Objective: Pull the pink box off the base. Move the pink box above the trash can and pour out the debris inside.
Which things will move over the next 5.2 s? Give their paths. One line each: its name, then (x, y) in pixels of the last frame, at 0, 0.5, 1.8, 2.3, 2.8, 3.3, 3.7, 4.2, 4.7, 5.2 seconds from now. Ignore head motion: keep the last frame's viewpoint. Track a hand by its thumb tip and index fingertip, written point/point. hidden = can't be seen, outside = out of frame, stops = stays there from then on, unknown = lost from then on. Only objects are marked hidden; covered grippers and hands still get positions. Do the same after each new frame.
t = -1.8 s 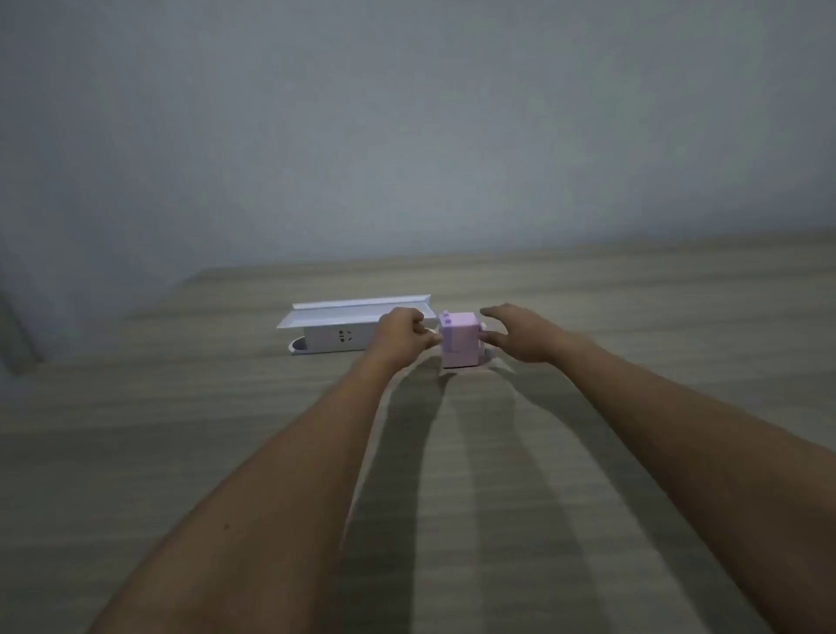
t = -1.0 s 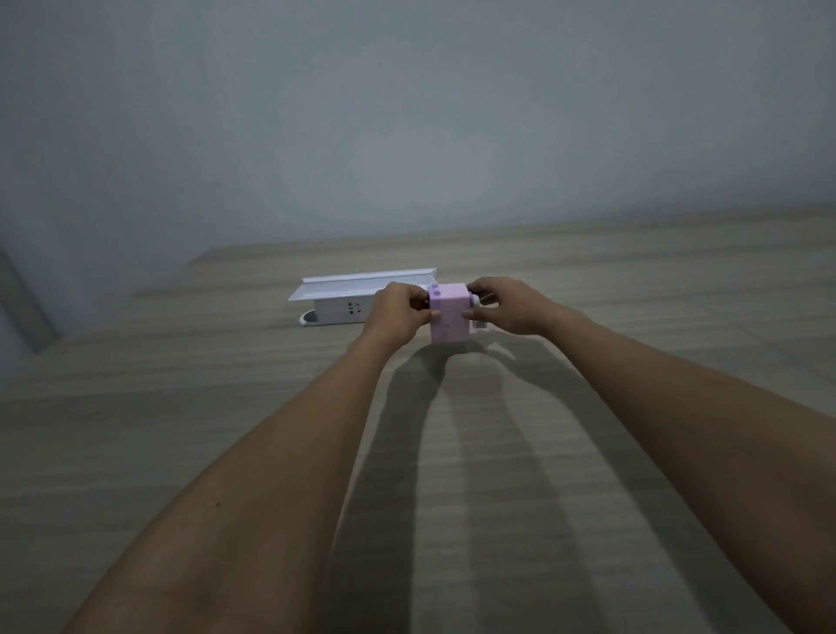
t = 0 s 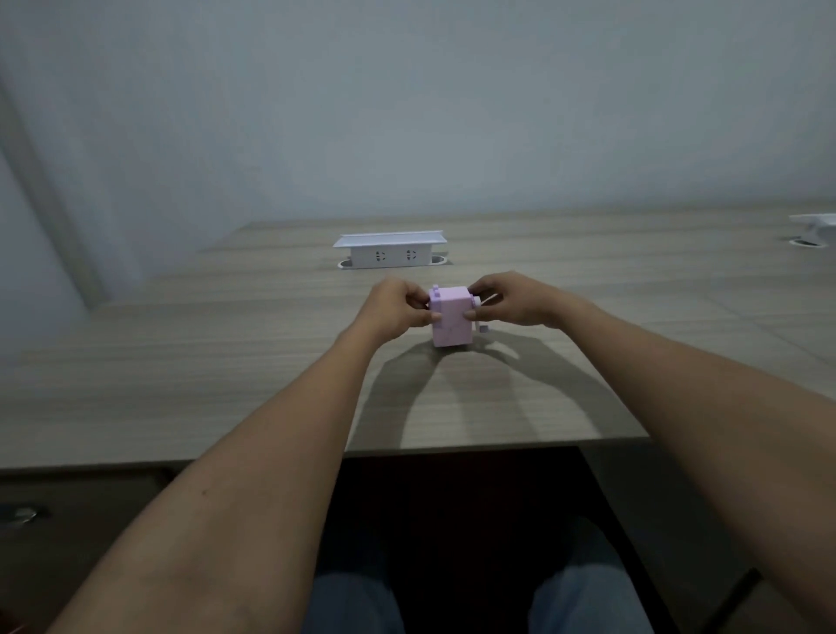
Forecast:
small pink drawer box: hidden (442, 344) (396, 287) (473, 228) (722, 254) outside outside outside outside outside
left hand: (436, 320)/(429, 309) (443, 347)/(430, 313) (386, 305)/(375, 273) (463, 255)/(448, 218) (708, 277)/(696, 255) outside outside outside outside outside
right hand: (470, 316)/(467, 298) (472, 335)/(467, 307) (446, 291)/(450, 263) (482, 255)/(476, 231) (726, 287)/(716, 258) outside outside outside outside outside

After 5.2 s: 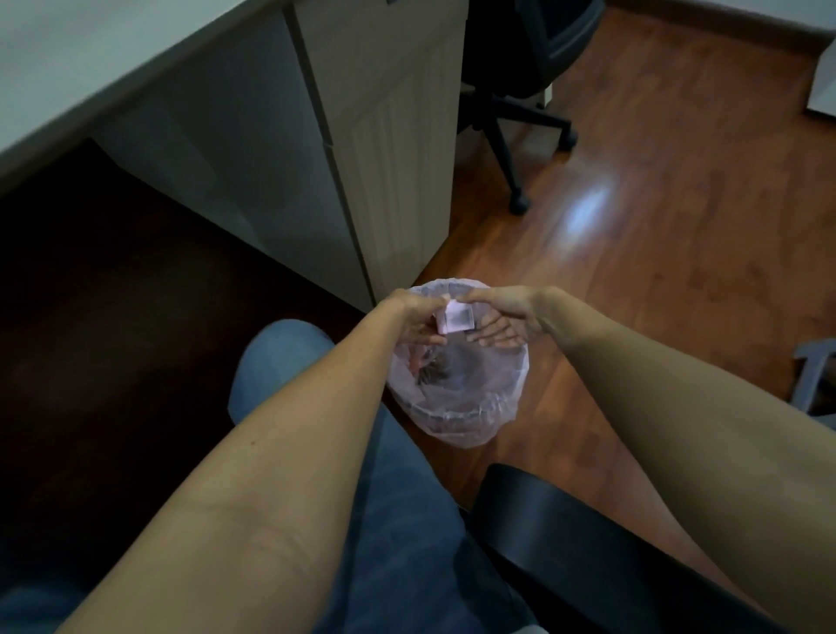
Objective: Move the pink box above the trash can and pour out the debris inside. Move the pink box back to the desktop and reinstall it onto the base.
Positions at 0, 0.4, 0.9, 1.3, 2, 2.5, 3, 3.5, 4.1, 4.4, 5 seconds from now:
small pink drawer box: (456, 318) (456, 311) (453, 297) (460, 263) (401, 14) outside hidden hidden outside outside outside
left hand: (454, 301)/(437, 313) (453, 299)/(439, 305) (446, 287)/(434, 302) (454, 271)/(443, 262) (395, 64)/(379, 17) outside unknown
right hand: (454, 294)/(467, 331) (456, 288)/(468, 319) (451, 286)/(460, 304) (470, 262)/(466, 266) (422, 64)/(415, 10) outside unknown

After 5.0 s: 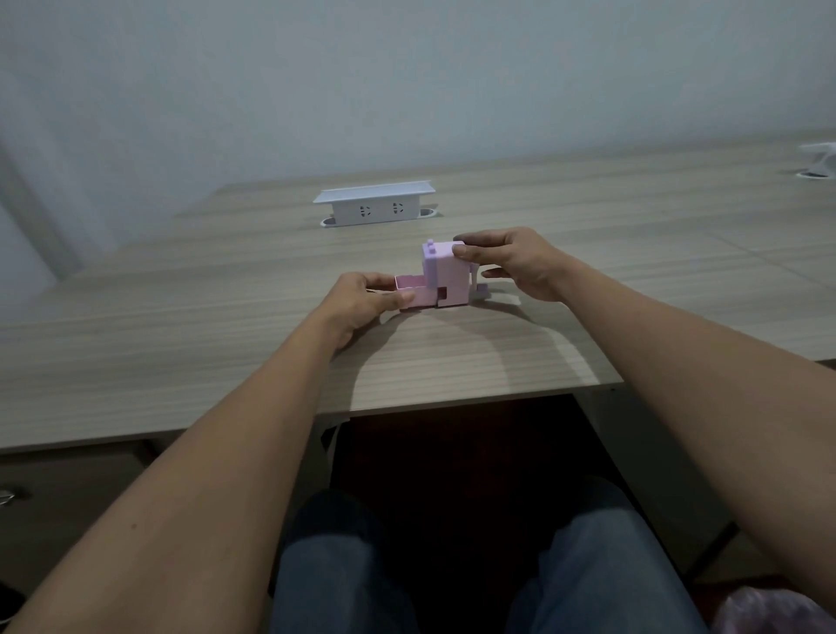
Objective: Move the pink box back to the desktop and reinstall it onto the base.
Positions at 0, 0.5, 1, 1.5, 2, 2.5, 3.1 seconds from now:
pink pencil sharpener base: (448, 272) (451, 272) (451, 270) (447, 272) (445, 273) (446, 274) (452, 221)
small pink drawer box: (415, 292) (417, 290) (417, 289) (416, 293) (419, 293) (434, 299) (438, 242)
left hand: (413, 299)/(407, 287) (412, 296)/(406, 284) (410, 292)/(403, 281) (411, 298)/(407, 281) (421, 299)/(415, 280) (447, 289)/(430, 260) (446, 229)/(437, 210)
right hand: (458, 252)/(453, 243) (461, 251)/(456, 245) (463, 250)/(458, 244) (458, 250)/(454, 243) (455, 251)/(451, 245) (458, 251)/(455, 245) (464, 221)/(457, 207)

